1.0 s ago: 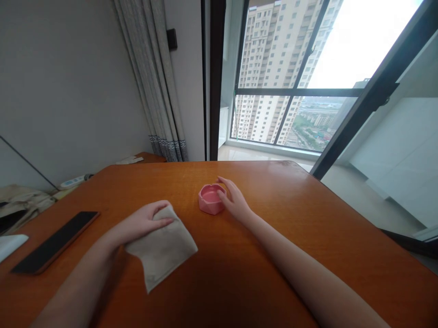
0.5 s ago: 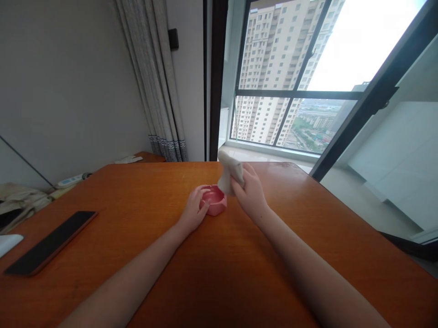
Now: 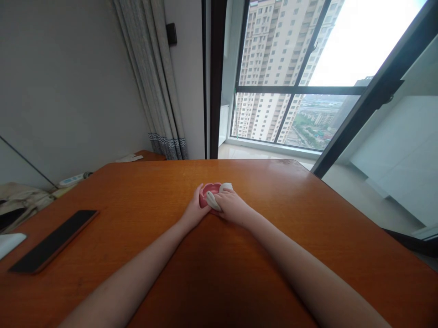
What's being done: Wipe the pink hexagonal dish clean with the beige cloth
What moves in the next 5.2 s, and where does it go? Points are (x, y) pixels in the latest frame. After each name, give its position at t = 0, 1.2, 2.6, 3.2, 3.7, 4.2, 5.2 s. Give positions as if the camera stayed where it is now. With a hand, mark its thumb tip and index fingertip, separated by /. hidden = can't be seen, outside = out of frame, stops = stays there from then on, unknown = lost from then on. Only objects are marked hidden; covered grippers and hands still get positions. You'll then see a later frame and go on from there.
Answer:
pink hexagonal dish: (210, 194) (206, 188) stops
beige cloth: (218, 198) (214, 201) (209, 206) stops
left hand: (214, 204)/(203, 184) (202, 193)/(197, 185) (199, 191)/(195, 183) (202, 193)/(198, 182) (201, 191)/(197, 179) (201, 192)/(194, 179) (201, 192)/(194, 182)
right hand: (213, 212)/(214, 204) (208, 207)/(207, 209) (211, 205)/(213, 207) (212, 205)/(213, 206) stops

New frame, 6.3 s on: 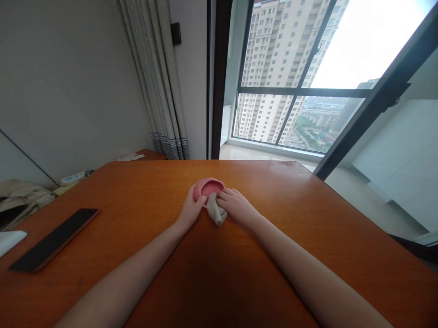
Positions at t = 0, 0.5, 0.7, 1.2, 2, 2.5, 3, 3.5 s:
left hand: (206, 195)/(204, 185) (207, 195)/(195, 178) (207, 194)/(195, 184) stops

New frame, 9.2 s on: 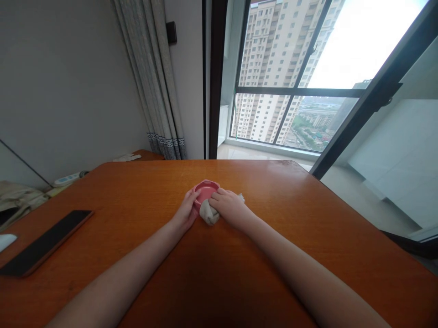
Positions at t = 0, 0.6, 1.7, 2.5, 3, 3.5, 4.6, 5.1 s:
beige cloth: (210, 211) (210, 213) (210, 215) (206, 222) (225, 188) hidden (226, 194) (226, 193)
left hand: (203, 191)/(202, 188) (204, 192)/(203, 187) (203, 191)/(206, 190) (207, 196)/(209, 193) (199, 195)/(202, 190) (201, 189)/(207, 185) (201, 192)/(202, 187) (197, 190)/(201, 188)
right hand: (212, 207)/(212, 208) (212, 210)/(212, 211) (212, 210)/(212, 211) (210, 216)/(208, 218) (218, 190)/(217, 198) unknown

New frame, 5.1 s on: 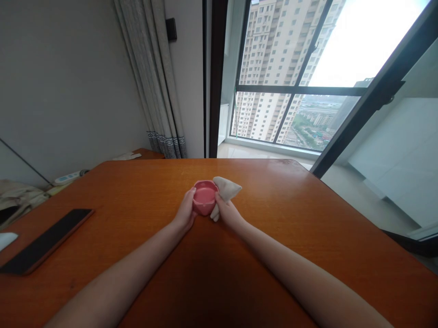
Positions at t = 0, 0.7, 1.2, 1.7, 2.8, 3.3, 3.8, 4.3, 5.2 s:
beige cloth: (226, 191) (228, 191) (229, 190) (228, 191) (227, 190) (227, 190) (229, 186) (230, 187) (223, 201)
left hand: (196, 188)/(200, 187) (199, 190)/(198, 188) (203, 192)/(201, 185) (205, 192)/(200, 183) (202, 190)/(198, 182) stops
right hand: (213, 192)/(209, 197) (216, 193)/(214, 194) (217, 191)/(216, 190) (216, 191)/(212, 192) (216, 190)/(212, 192) (215, 191)/(212, 192) (219, 187)/(215, 187) stops

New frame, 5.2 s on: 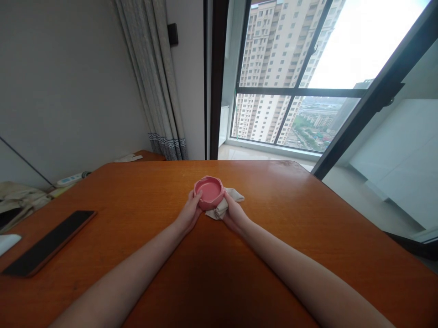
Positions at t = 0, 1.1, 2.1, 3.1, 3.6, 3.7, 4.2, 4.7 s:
pink hexagonal dish: (209, 193) (208, 196) (197, 192) (259, 190) (280, 189) stops
beige cloth: (225, 203) (226, 202) (216, 218) (222, 218) (224, 219) (224, 219) (223, 219) (207, 206)
left hand: (202, 190)/(202, 185) (199, 191)/(199, 188) (187, 192)/(187, 187) (226, 236)/(225, 220) (224, 232)/(223, 227) (223, 240)/(225, 228) (223, 220)/(220, 220) unknown
right hand: (223, 189)/(216, 189) (221, 190)/(218, 191) (215, 197)/(216, 208) unknown

